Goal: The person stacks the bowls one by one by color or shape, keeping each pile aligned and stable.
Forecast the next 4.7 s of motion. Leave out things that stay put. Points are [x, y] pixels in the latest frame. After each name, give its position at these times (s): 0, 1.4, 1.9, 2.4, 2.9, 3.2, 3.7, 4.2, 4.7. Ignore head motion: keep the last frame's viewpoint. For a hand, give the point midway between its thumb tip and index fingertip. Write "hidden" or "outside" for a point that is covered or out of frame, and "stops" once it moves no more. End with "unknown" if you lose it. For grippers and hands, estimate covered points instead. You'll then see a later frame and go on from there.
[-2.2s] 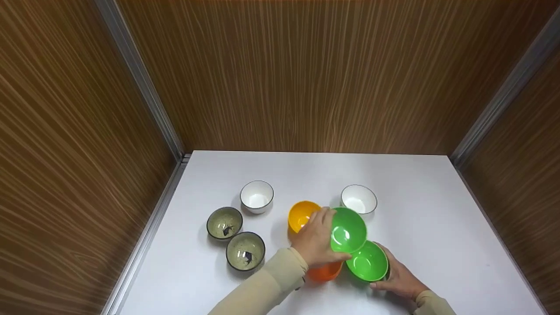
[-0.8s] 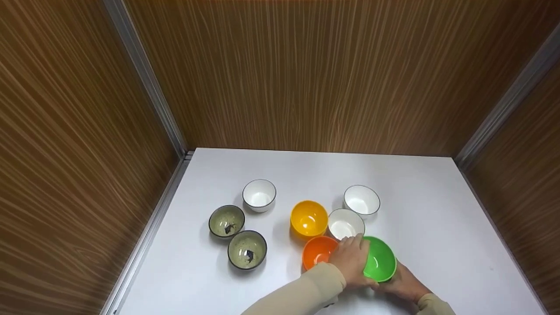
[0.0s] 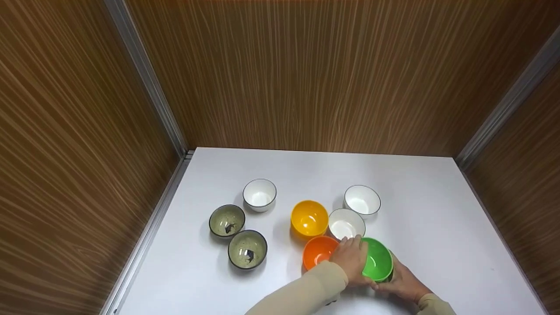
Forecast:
left hand: [374, 261] [379, 259] [358, 239] [300, 219] [244, 212] [228, 210] [230, 212] [235, 215] [238, 213]
right hand: [379, 263] [379, 259] [386, 252] [375, 239] [307, 253] [272, 265] [265, 259] [262, 259] [262, 250]

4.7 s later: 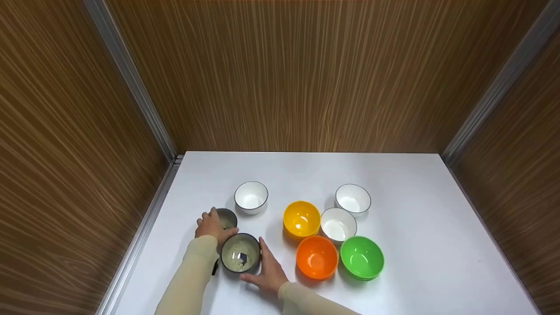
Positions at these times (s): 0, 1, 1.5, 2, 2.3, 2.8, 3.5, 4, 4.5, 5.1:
olive patterned ceramic bowl: [220, 224] [217, 223] [217, 224] [227, 217] [236, 227] [240, 242] [241, 245] stops
left hand: [230, 217] [226, 216] [226, 218] [236, 216] [245, 227] [249, 240] [251, 243] [251, 244] [239, 236] [237, 234]

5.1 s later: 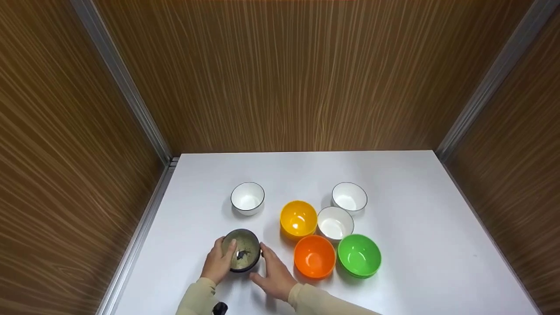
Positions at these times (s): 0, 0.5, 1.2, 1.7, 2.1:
olive patterned ceramic bowl: [241, 249] [256, 246] [265, 244] stops
olive patterned ceramic bowl: [242, 255] [256, 251] [265, 249] stops
left hand: [235, 235] [249, 233] [259, 231] [245, 213] [235, 202]
right hand: [260, 255] [268, 246] [274, 241] [288, 229] [323, 223]

